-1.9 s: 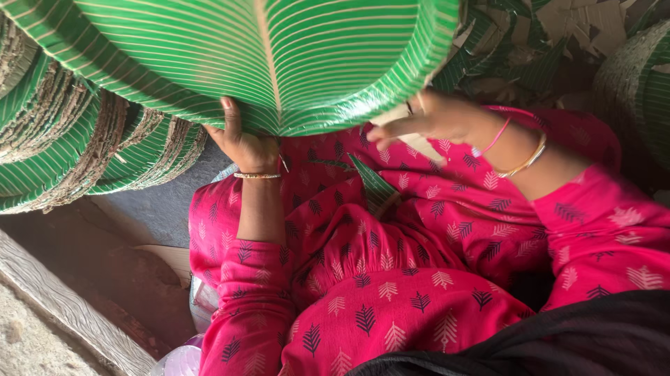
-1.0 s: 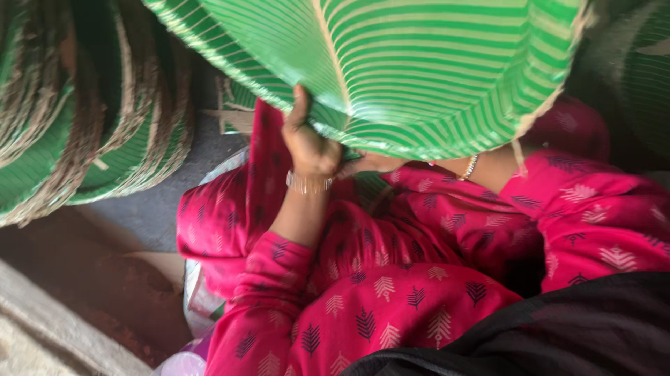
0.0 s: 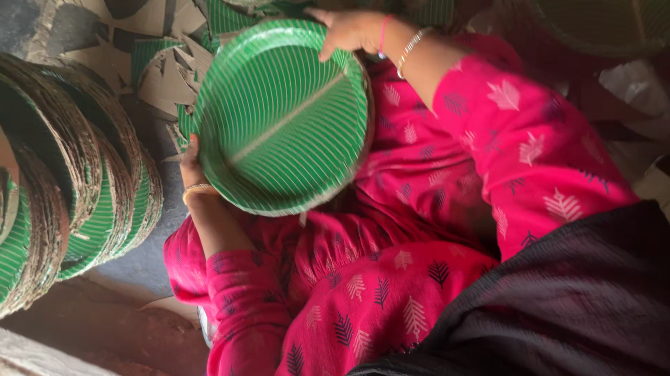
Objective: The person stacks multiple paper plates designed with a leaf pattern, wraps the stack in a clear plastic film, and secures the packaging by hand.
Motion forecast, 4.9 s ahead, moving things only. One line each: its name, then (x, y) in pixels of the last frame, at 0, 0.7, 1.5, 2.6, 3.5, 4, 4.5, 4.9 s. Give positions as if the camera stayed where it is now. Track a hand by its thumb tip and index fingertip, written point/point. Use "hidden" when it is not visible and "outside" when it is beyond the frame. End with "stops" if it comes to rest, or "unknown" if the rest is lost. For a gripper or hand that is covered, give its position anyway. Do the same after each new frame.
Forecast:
stack of green leaf-pattern paper plates: (283, 117) (280, 100) (230, 146) (279, 128) (274, 146) stops
left hand: (192, 135)/(209, 128) (225, 122)/(212, 117) (188, 198)/(159, 164) (221, 152)/(214, 147) (228, 152)/(216, 152) stops
right hand: (321, 62)/(305, 11) (295, 21)/(285, 24) outside (415, 79)/(421, 50) (527, 33)/(530, 21) (487, 87)/(500, 64) (489, 30)/(483, 9) (550, 41)/(538, 29)

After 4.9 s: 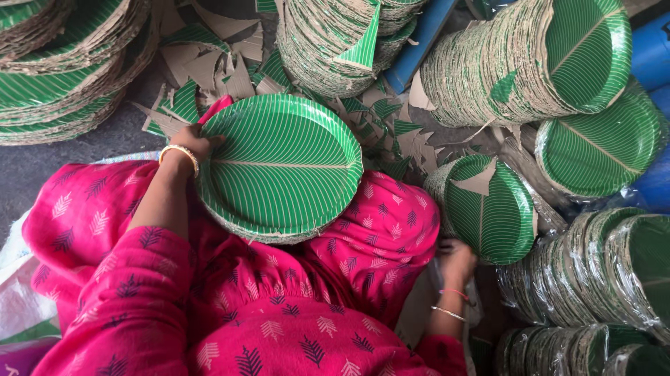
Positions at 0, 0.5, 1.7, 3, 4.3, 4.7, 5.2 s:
stack of green leaf-pattern paper plates: (280, 167) (265, 157) (263, 150) stops
clear plastic bag: (452, 287) (541, 149) (284, 102) (283, 91) (261, 81) (271, 94) (272, 88)
left hand: (223, 139)/(202, 129) (200, 125)/(187, 110) (255, 103)/(259, 101) (198, 66)/(162, 60) (229, 91)/(227, 82) (227, 83)/(216, 80) (213, 68)/(207, 68)
right hand: (446, 249)/(443, 239) (524, 158)/(534, 166) (268, 123)/(269, 123) (342, 78)/(346, 58) (309, 101)/(308, 93) (326, 91)/(324, 77) (339, 84)/(342, 66)

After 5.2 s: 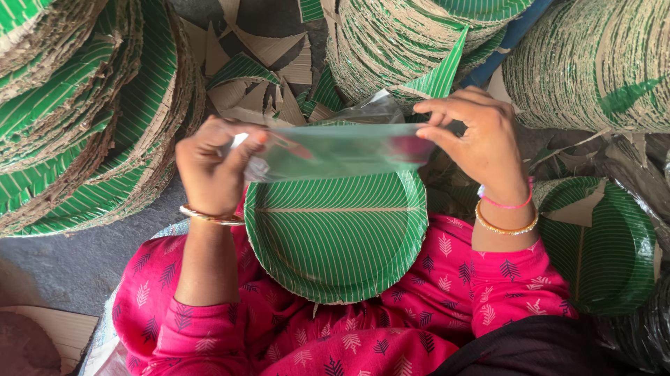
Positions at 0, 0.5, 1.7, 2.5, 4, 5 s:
clear plastic bag: (340, 151) (315, 156) (314, 137) (321, 137) (376, 203) (360, 190)
left hand: (271, 141)/(264, 140) (321, 160)/(285, 122) (251, 113)/(254, 118) (190, 105)/(202, 101) (341, 194)/(344, 187) (318, 164)/(322, 158)
right hand: (422, 129)/(425, 108) (385, 152)/(410, 143) (356, 153)/(347, 149) (496, 146)/(503, 130) (403, 159)/(402, 160) (416, 137)/(429, 111)

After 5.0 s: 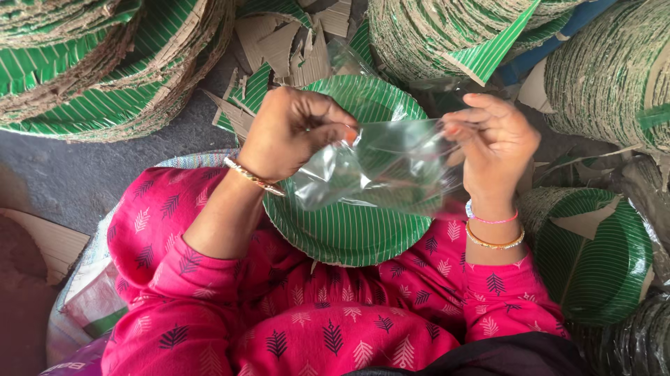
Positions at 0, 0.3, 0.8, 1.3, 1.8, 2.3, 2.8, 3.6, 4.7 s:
clear plastic bag: (382, 167) (386, 160) (407, 157) (402, 155) (377, 175) (352, 136) (348, 194) (396, 114) (406, 81)
left hand: (346, 132)/(351, 127) (358, 127)/(333, 137) (363, 177)/(367, 167) (374, 160)/(337, 160) (352, 136)/(340, 140) (290, 62)/(278, 78) (390, 205)/(406, 153) (255, 108)/(282, 107) (306, 91)/(346, 50)
right hand: (449, 122)/(468, 98) (462, 116)/(471, 107) (476, 111)/(476, 136) (460, 140)/(484, 133) (390, 187)/(375, 182) (436, 196)/(430, 166) (393, 171)/(402, 155) (513, 94)/(513, 87) (425, 123)/(479, 57)

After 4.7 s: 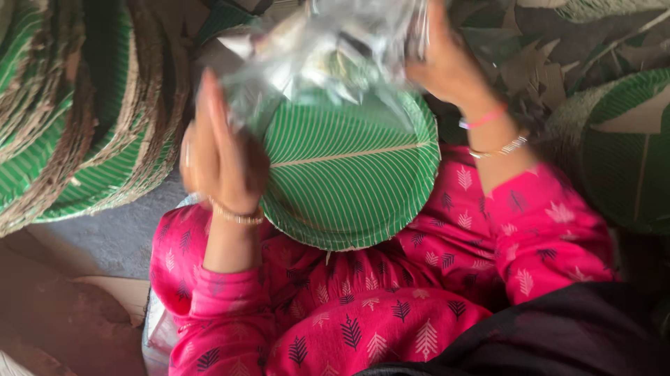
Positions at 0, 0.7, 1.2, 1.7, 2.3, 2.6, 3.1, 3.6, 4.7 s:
stack of green leaf-pattern paper plates: (348, 162) (348, 162) (348, 162) (340, 163) (398, 190) (349, 216) (318, 230) (336, 181) (315, 186)
clear plastic bag: (330, 57) (289, 36) (275, 33) (248, 49) (225, 62) (205, 86) (212, 89) (254, 59) (274, 57)
left hand: (220, 119)/(204, 79) (231, 119)/(247, 116) (229, 103)/(205, 80) (226, 104)/(199, 77) (230, 115)/(221, 75) (259, 136)/(226, 78) (216, 198)/(205, 143) (208, 156)/(188, 94) (240, 173)/(204, 103)
right hand: (396, 81)/outside (406, 45)/(397, 41) (425, 72)/(409, 70) (315, 86)/(316, 61) (378, 83)/(368, 63) (307, 94)/(291, 95) (323, 109)/(307, 84) (375, 94)/(386, 10) (383, 63)/(388, 25)

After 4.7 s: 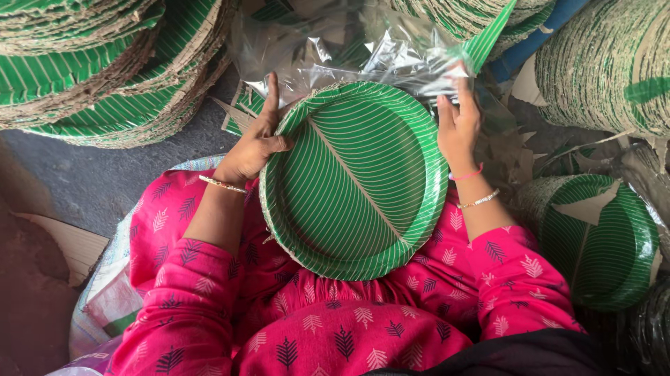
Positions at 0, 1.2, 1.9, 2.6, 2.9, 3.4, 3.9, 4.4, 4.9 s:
stack of green leaf-pattern paper plates: (354, 181) (359, 175) (363, 176) (365, 174) (362, 174) (333, 180) (319, 177) (364, 169) (396, 141)
clear plastic bag: (356, 57) (337, 66) (322, 65) (384, 115) (383, 122) (353, 134) (333, 156) (358, 175) (404, 144)
left hand: (286, 147)/(274, 73) (286, 141)/(301, 98) (283, 151)/(303, 94) (290, 140)/(306, 96) (294, 144)/(306, 116) (262, 168)/(264, 124) (243, 166)/(243, 128) (278, 159)/(279, 143) (243, 123)/(242, 95)
right hand: (436, 99)/(456, 69) (431, 114)/(440, 79) (397, 71)/(391, 63) (450, 174)/(440, 175) (457, 180)/(453, 166) (432, 197)/(436, 198) (376, 270)/(383, 272) (366, 296)/(369, 285) (552, 171)/(549, 174)

